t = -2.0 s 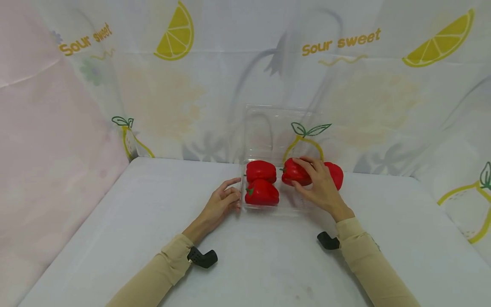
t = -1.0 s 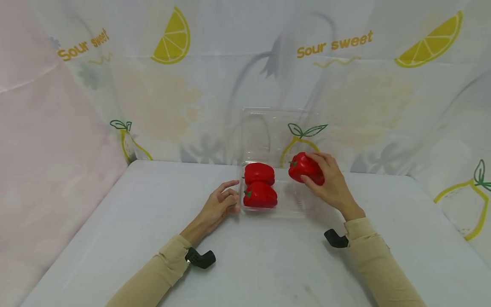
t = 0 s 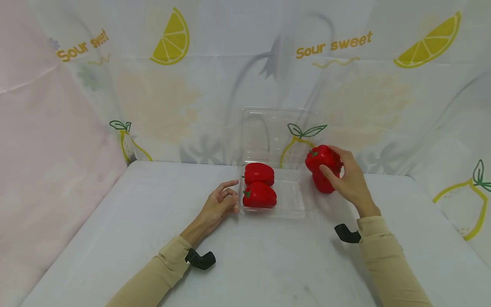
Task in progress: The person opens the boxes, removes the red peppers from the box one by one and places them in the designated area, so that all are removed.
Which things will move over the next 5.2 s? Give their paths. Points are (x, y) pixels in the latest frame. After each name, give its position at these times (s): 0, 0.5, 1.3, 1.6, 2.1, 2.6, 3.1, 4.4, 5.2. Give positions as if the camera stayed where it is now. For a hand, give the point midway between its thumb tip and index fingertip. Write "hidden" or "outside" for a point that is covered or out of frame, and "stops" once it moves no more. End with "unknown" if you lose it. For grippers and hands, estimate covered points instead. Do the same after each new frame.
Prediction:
red bell pepper: (324, 160) (329, 160) (339, 161) (343, 162) (351, 164) (354, 170) (354, 176) stops
right hand: (322, 158) (328, 156) (341, 155) (347, 154) (356, 156) (359, 161) (360, 166) (358, 171) (361, 171)

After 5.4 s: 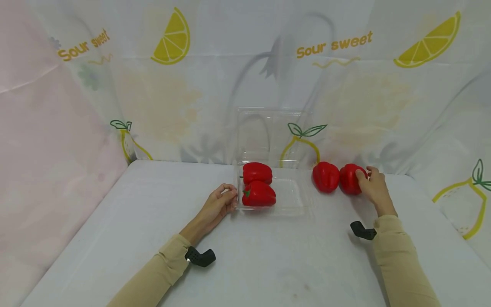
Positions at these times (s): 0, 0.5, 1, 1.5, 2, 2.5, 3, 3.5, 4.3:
right hand: (362, 168) (353, 158) (328, 165) (314, 174) (301, 182) (291, 187) (282, 192) (275, 193) (260, 194)

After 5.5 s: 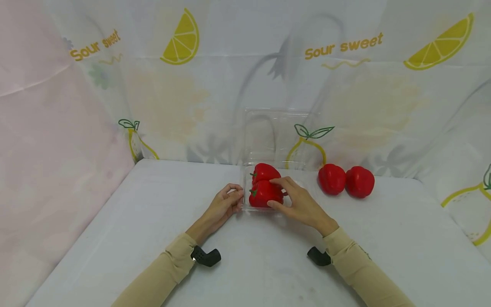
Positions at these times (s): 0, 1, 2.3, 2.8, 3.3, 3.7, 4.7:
red bell pepper: (266, 195) (267, 195) (269, 193) (269, 190) (269, 189) (271, 187) (285, 177)
right hand: (266, 195) (267, 193) (267, 191) (268, 189) (269, 189) (272, 187) (287, 177)

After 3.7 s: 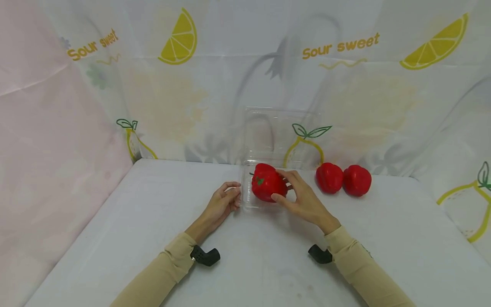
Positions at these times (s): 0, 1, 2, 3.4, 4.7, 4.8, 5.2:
red bell pepper: (269, 186) (284, 176) (300, 175) (328, 180) (337, 197) (337, 198) (335, 201)
right hand: (270, 186) (285, 176) (306, 170) (335, 175) (345, 191) stops

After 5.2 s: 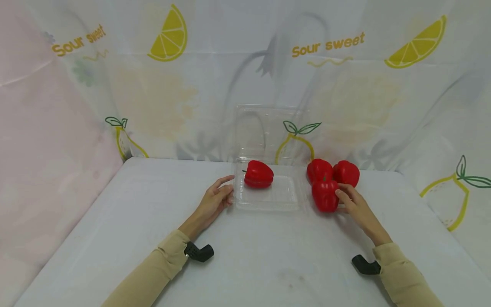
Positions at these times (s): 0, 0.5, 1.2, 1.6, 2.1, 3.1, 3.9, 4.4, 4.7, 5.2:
right hand: (333, 188) (334, 189) (336, 189) (337, 189) (338, 188) (337, 186) (329, 182) (311, 186) (301, 190) (286, 192)

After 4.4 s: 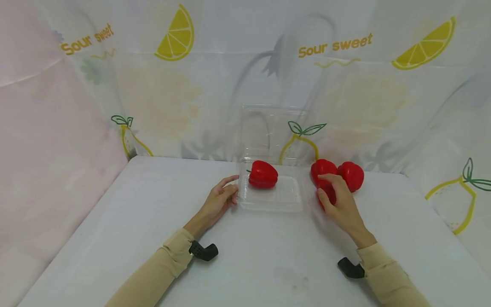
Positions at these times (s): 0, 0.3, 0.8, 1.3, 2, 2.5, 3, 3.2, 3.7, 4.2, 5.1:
red bell pepper: (263, 175) (263, 175) (263, 175) (263, 175) (263, 175) (265, 176) (264, 177) (265, 178) (269, 177) (272, 179) (299, 181)
right hand: (316, 187) (305, 191) (290, 193) (280, 189) (270, 178) (256, 173) (252, 177) (253, 177) (257, 175) (263, 176) (294, 175)

